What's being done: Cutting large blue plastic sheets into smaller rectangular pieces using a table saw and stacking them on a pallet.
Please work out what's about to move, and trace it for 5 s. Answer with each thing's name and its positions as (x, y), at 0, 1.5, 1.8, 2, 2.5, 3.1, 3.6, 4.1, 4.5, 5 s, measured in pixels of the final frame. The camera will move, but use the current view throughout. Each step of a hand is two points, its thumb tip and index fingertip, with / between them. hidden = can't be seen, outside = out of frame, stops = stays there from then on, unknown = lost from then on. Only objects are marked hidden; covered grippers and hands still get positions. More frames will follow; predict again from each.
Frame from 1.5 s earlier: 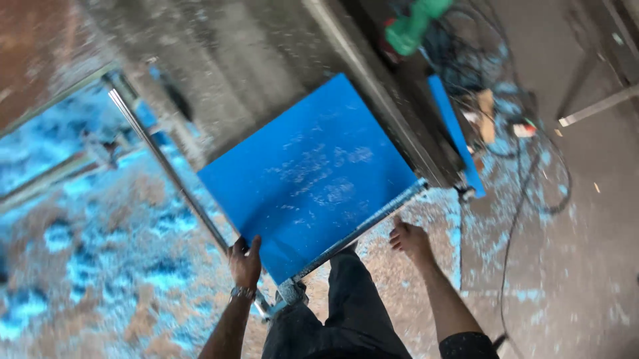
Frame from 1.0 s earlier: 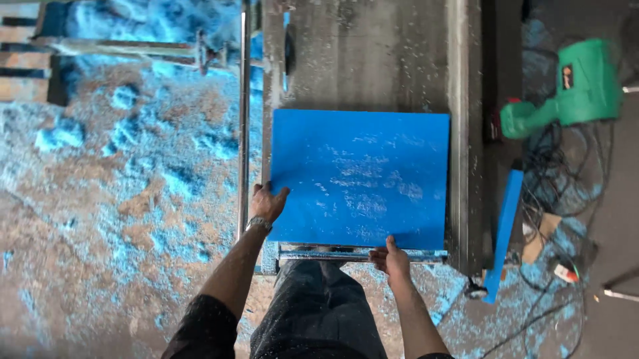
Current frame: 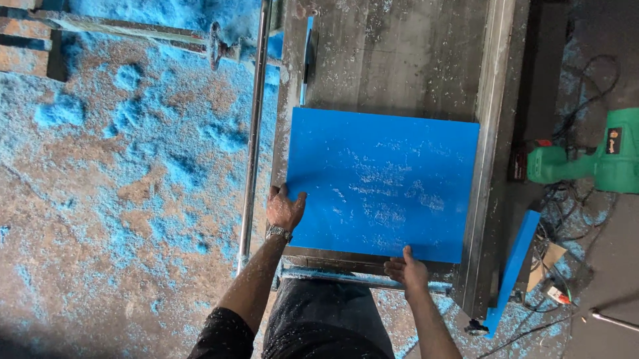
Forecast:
blue plastic sheet with white specks: (381, 184) (360, 164) (361, 162) (360, 156) (361, 158) (356, 154) (356, 151) (356, 145) stops
left hand: (303, 193)/(285, 187) (332, 232)/(341, 186) (334, 230)/(342, 182) (338, 224)/(340, 177) (341, 207)/(345, 179) (338, 212)/(343, 175) (337, 200)/(344, 172) (334, 218)/(341, 167) stops
right hand: (409, 248)/(393, 261) (366, 233)/(384, 200) (366, 228)/(384, 196) (366, 226)/(381, 192) (370, 227)/(384, 195) (369, 225)/(384, 191) (366, 221)/(383, 189) (366, 219)/(382, 184) stops

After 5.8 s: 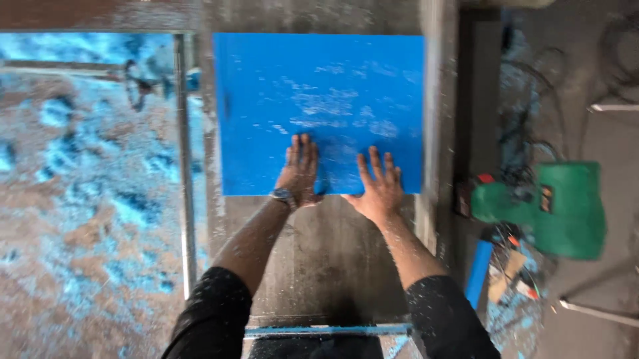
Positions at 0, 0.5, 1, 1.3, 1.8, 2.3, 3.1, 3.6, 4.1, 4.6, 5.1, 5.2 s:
blue plastic sheet with white specks: (321, 115) (332, 108) (330, 92) (328, 81) (320, 66) (327, 22) outside stops
left hand: (316, 197)/(312, 145) (322, 172)/(322, 132) (320, 150)/(322, 118) (324, 164)/(318, 108) (318, 155)/(311, 93) (321, 103)/(316, 51) (354, 287)/(343, 272) outside/(205, 353) (58, 342)/(62, 333) outside (23, 41)/(32, 34) (85, 41)/(96, 32)
right hand: (349, 196)/(358, 156) (354, 186)/(366, 148) (356, 174)/(367, 134) (353, 163)/(364, 121) (345, 147)/(357, 105) (353, 190)/(359, 164) (343, 185)/(351, 161) (280, 230)/(301, 210) (207, 243)/(245, 221) (188, 249)/(231, 240) (141, 155)/(145, 168) (136, 136)/(140, 151)

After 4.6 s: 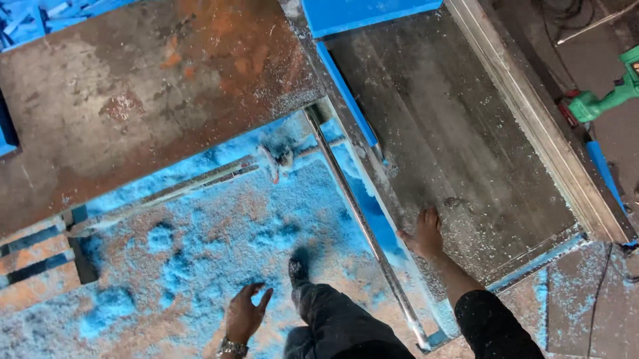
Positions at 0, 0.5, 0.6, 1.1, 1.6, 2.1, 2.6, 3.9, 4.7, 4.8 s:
blue plastic sheet with white specks: (369, 13) (369, 13) (369, 13) (369, 13) (369, 13) (369, 13) (404, 11) (170, 117) (91, 133) (86, 124)
narrow blue plastic strip: (346, 94) (346, 94) (346, 94) (402, 107) (348, 67) hidden hidden hidden hidden hidden
left hand: (271, 289)/(262, 286) (259, 134)/(254, 131) (284, 118)/(283, 111) (382, 71)/(388, 67) (306, 39)/(314, 31) (232, 17)/(224, 15) (359, 5)/(344, 17) (87, 145)/(93, 158) outside outside
right hand: (396, 235)/(423, 208) (340, 178)/(343, 188) (331, 167)/(334, 179) (324, 124)/(324, 136) (313, 131)/(314, 141) (316, 106)/(353, 84) (304, 106)/(331, 85) (238, 150)/(245, 152) (179, 134)/(183, 134) (162, 128)/(168, 129)

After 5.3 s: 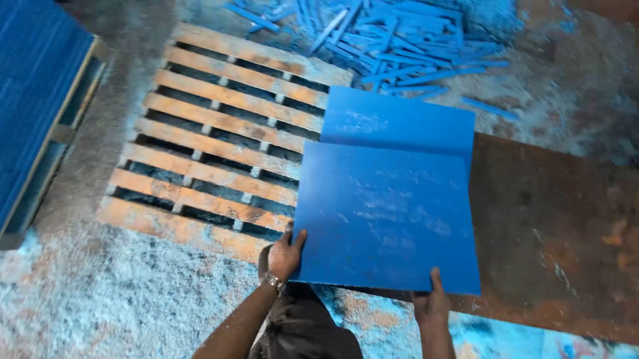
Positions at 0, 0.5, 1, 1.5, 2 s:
blue plastic sheet with white specks: (387, 214) (376, 168) (370, 156) (379, 134) (366, 158)
left hand: (305, 235)/(292, 235) (303, 184)/(293, 188) (296, 179)/(295, 171) (316, 118)/(312, 144) (284, 154)/(291, 175)
right hand: (440, 276)/(433, 271) (419, 221)/(412, 234) (429, 208)/(436, 224) (439, 157)/(448, 175) (441, 155)/(435, 174)

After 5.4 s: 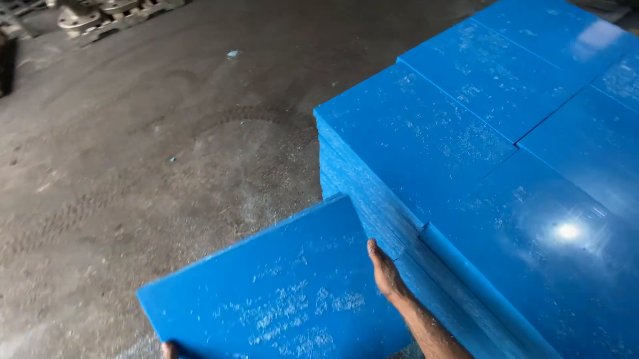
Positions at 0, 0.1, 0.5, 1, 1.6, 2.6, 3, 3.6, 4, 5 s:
blue plastic sheet with white specks: (280, 294) (274, 268) (328, 197) (371, 167) (370, 113) (369, 130) (389, 111) (468, 150) hidden hidden
right hand: (373, 245)/(372, 237) (377, 230)/(378, 225) (452, 228)/(452, 237) (487, 224)/(472, 257) (401, 280)/(369, 300) (403, 254)/(350, 249) (388, 261)/(356, 259) outside outside outside

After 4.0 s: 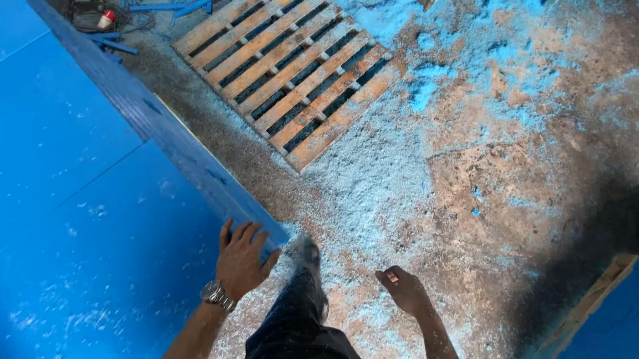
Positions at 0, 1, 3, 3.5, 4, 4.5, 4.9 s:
left hand: (279, 250)/(266, 235) (298, 71)/(294, 78) outside outside outside outside outside
right hand: (379, 276)/(384, 281) (372, 134)/(368, 144) outside outside outside outside outside

